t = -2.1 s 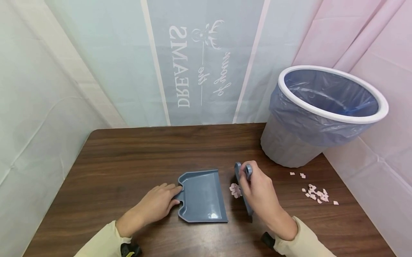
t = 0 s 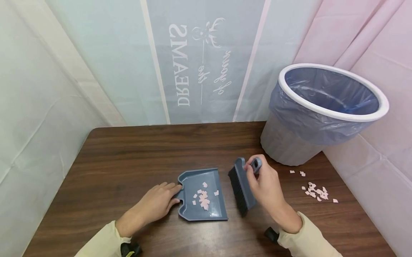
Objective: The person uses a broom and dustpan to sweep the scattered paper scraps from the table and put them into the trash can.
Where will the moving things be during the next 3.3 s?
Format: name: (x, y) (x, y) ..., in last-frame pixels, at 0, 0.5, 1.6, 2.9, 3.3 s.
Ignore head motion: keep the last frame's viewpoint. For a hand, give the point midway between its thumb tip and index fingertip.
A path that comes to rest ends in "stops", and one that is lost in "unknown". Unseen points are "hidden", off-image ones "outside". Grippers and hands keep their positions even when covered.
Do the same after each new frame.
blue-gray plastic dustpan: (203, 195) (203, 196) (203, 193) (206, 117) (219, 95)
blue-gray hand broom with black bristles: (243, 186) (267, 184) (312, 188) stops
pile of pink paper scraps: (203, 199) (203, 199) (204, 197) (209, 122) (222, 100)
left hand: (182, 195) (182, 196) (182, 194) (180, 117) (192, 90)
right hand: (252, 166) (282, 164) (333, 167) stops

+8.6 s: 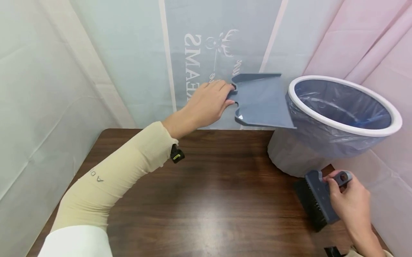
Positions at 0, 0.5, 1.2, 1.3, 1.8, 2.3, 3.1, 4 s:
blue-gray plastic dustpan: (261, 101) (240, 120) (220, 152) (218, 158) (209, 187) (208, 207) stops
blue-gray hand broom with black bristles: (319, 199) (318, 199) (318, 200) (318, 200) (318, 199) (318, 199) (318, 198) (356, 200)
left hand: (238, 93) (218, 113) (197, 149) (195, 156) (187, 185) (187, 204) stops
right hand: (337, 178) (337, 179) (337, 179) (338, 179) (337, 179) (338, 179) (337, 178) (377, 179)

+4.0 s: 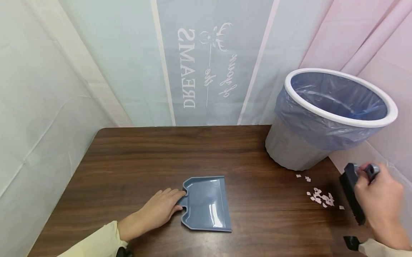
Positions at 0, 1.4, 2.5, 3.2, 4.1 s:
blue-gray hand broom with black bristles: (353, 192) (309, 186) (276, 192) (263, 190) (257, 181)
pile of pink paper scraps: (321, 197) (305, 193) (272, 199) (250, 201) (252, 201)
right hand: (373, 171) (315, 174) (280, 181) (272, 172) (266, 181)

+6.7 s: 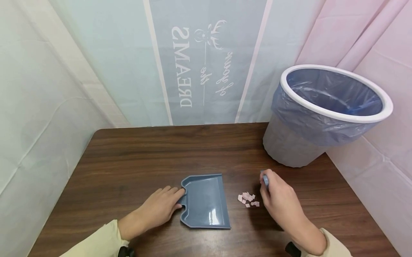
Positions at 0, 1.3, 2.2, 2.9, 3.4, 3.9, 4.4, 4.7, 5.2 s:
blue-gray hand broom with black bristles: (265, 191) (222, 192) (230, 192) (241, 192) (226, 196) (228, 196) (242, 192) (258, 188) (284, 188)
pile of pink paper scraps: (248, 199) (208, 204) stops
right hand: (268, 183) (231, 181) (243, 174) (242, 177) (233, 179) (235, 179) (250, 173) (269, 168) (299, 168)

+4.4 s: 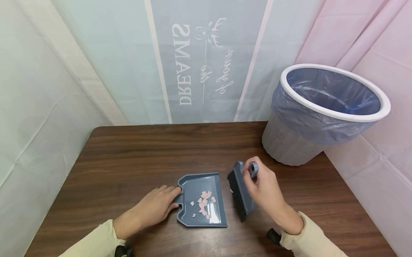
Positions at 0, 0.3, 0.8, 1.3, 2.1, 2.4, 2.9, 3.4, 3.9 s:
blue-gray plastic dustpan: (202, 200) (202, 200) (202, 200) (202, 200) (202, 190) (205, 178) (210, 153) (217, 132) (234, 95)
blue-gray hand broom with black bristles: (241, 190) (258, 186) (283, 186) (308, 187) stops
pile of pink paper scraps: (204, 202) (204, 202) (204, 202) (204, 202) (203, 192) (207, 180) (213, 157) (220, 135) (236, 100)
left hand: (181, 201) (181, 201) (182, 201) (182, 201) (181, 190) (184, 177) (187, 152) (193, 128) (207, 89)
right hand: (250, 171) (268, 166) (298, 166) (325, 165) stops

